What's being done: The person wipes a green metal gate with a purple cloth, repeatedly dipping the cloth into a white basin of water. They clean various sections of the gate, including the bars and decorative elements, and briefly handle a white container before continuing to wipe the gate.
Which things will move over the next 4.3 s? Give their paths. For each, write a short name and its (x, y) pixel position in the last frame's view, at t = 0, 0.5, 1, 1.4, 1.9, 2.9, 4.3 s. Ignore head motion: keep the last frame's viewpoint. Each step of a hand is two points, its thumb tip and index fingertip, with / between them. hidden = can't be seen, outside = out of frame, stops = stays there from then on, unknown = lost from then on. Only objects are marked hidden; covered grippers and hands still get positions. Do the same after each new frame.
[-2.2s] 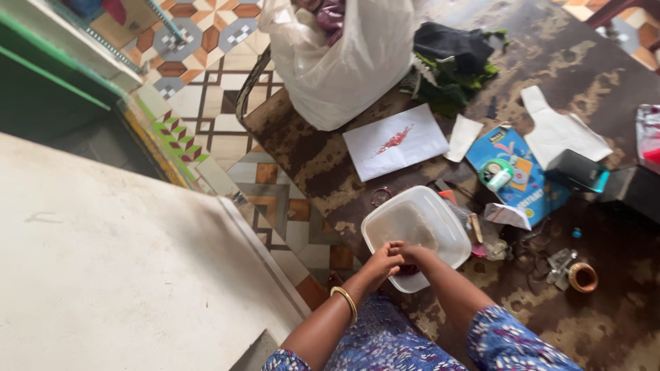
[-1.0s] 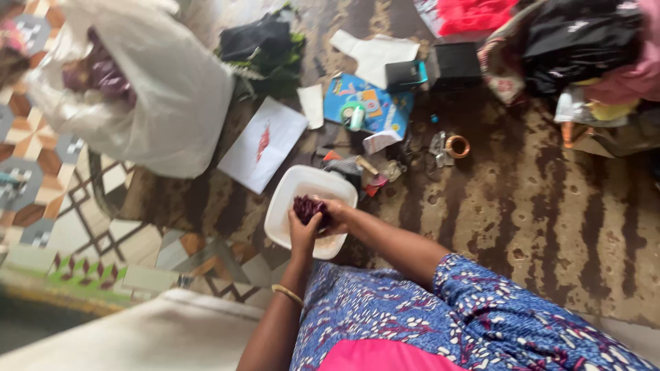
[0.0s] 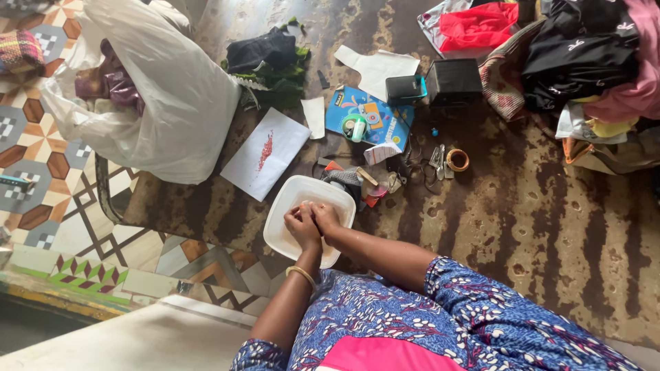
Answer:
purple cloth: (305, 213) (307, 216) (309, 218) (310, 219) (305, 211) outside outside
left hand: (303, 204)/(300, 209) (297, 200)/(304, 212) (291, 203)/(302, 203) (295, 208)/(297, 207) (285, 212)/(296, 206) outside unknown
right hand: (312, 202)/(307, 212) (304, 202)/(303, 209) (307, 204)/(305, 210) (313, 196)/(316, 203) (300, 219)/(295, 207) outside outside

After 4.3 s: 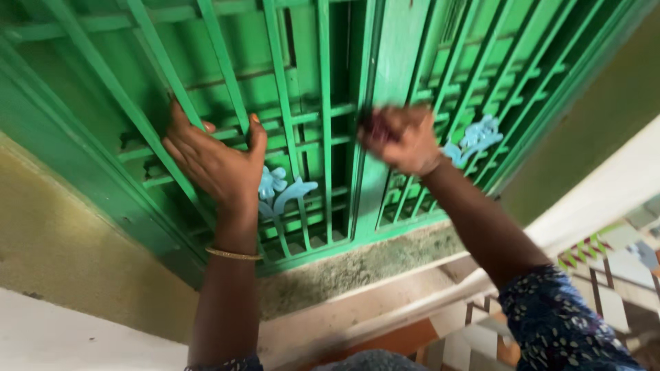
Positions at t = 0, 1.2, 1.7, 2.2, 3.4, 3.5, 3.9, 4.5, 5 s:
purple cloth: (378, 128) hidden hidden hidden (491, 162) (483, 154) (487, 127) (479, 123) (475, 153)
left hand: (249, 117)/(175, 97) (241, 129)/(181, 117) (231, 132)/(168, 119) (229, 138)/(172, 119) (224, 136)/(189, 133) (222, 137)/(186, 134) (219, 136)/(142, 127) (430, 136)/(429, 101) (448, 110)/(454, 73)
right hand: (366, 136)/(356, 131) outside unknown

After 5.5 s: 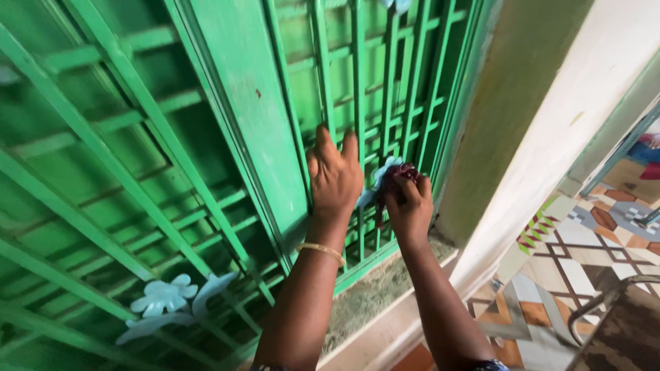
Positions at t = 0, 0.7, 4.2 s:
purple cloth: (397, 181) (408, 81) outside
left hand: (341, 151)/(345, 132) (343, 149)/(344, 132) outside/(25, 356)
right hand: (390, 194)/(396, 178) (398, 101)/(404, 74) outside

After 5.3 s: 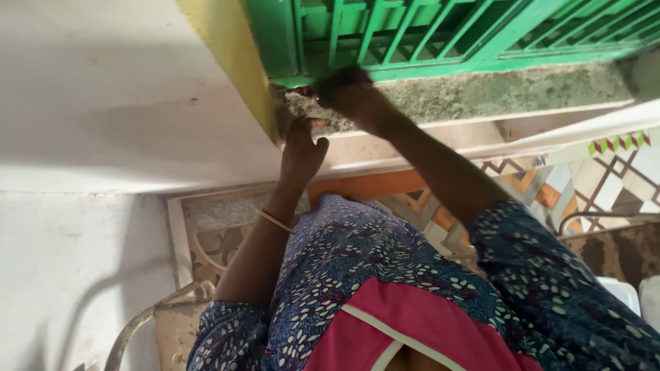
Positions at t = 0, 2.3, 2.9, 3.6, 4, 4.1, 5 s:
purple cloth: (340, 82) outside (490, 94) (506, 96) (510, 3) outside outside
left hand: (321, 140)/(318, 122) (362, 127)/(359, 108) (401, 136)/(400, 115) (423, 134)/(421, 114) (415, 112)/(414, 90) (411, 107)/(410, 85) (395, 111)/(398, 91)
right hand: (337, 103)/(317, 92) (511, 2)/outside (478, 102)/(494, 78) (489, 102)/(515, 74) (494, 30)/outside (490, 19)/outside outside

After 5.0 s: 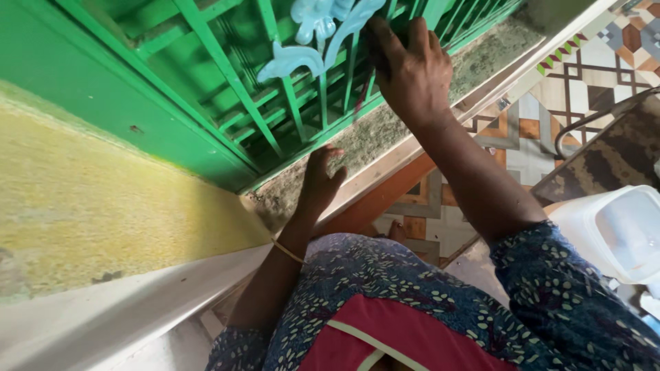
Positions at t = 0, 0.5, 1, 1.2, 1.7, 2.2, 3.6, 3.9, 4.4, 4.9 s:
purple cloth: (375, 49) (366, 100) (365, 106) (381, 90) (406, 116) (422, 145) (572, 171) (556, 166) (534, 150) (438, 121)
small white paint tub with purple and yellow label: hidden hidden hidden hidden hidden hidden (601, 226) (591, 233) (617, 254) outside
left hand: (345, 170)/(340, 153) (353, 161)/(347, 142) (350, 159)/(346, 139) (353, 158)/(348, 138) (356, 151)/(347, 124) (419, 152)/(405, 122) (588, 183)/(589, 163) (574, 178)/(572, 158) (552, 161)/(548, 138) (441, 138)/(446, 105)
right hand: (374, 63)/(377, 18) (367, 96)/(370, 65) (361, 112)/(373, 67) (378, 95)/(385, 56) (422, 114)/(404, 73) (443, 138)/(433, 115) (587, 238)/(587, 228) (569, 250)/(567, 230) (595, 255)/(604, 239) outside

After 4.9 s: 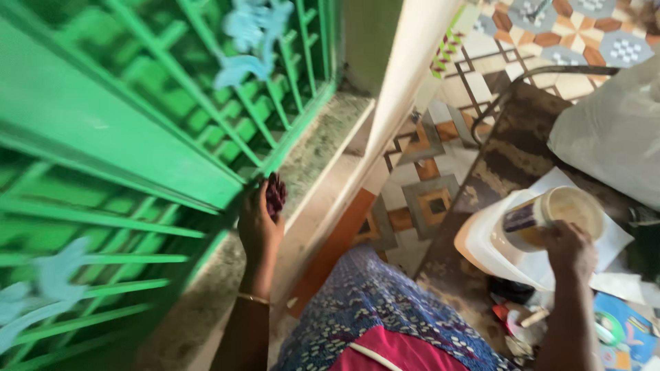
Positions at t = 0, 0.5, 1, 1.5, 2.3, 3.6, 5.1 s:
purple cloth: (274, 195) (261, 198) hidden hidden (231, 200) stops
small white paint tub with purple and yellow label: (550, 220) (417, 219) (275, 190) (300, 178) (72, 218) (193, 194) (158, 254)
left hand: (279, 211)/(266, 185) (276, 239)/(262, 209) (234, 233)/(271, 196) (267, 207)/(246, 177) (14, 309)/(66, 224) (143, 252)/(179, 203) (124, 320)/(155, 258)
right hand: (539, 228)/(548, 228) (429, 221)/(435, 214) (299, 215)/(306, 198) (358, 128)/(350, 131) outside (263, 86)/(257, 87) (271, 189)/(263, 163)

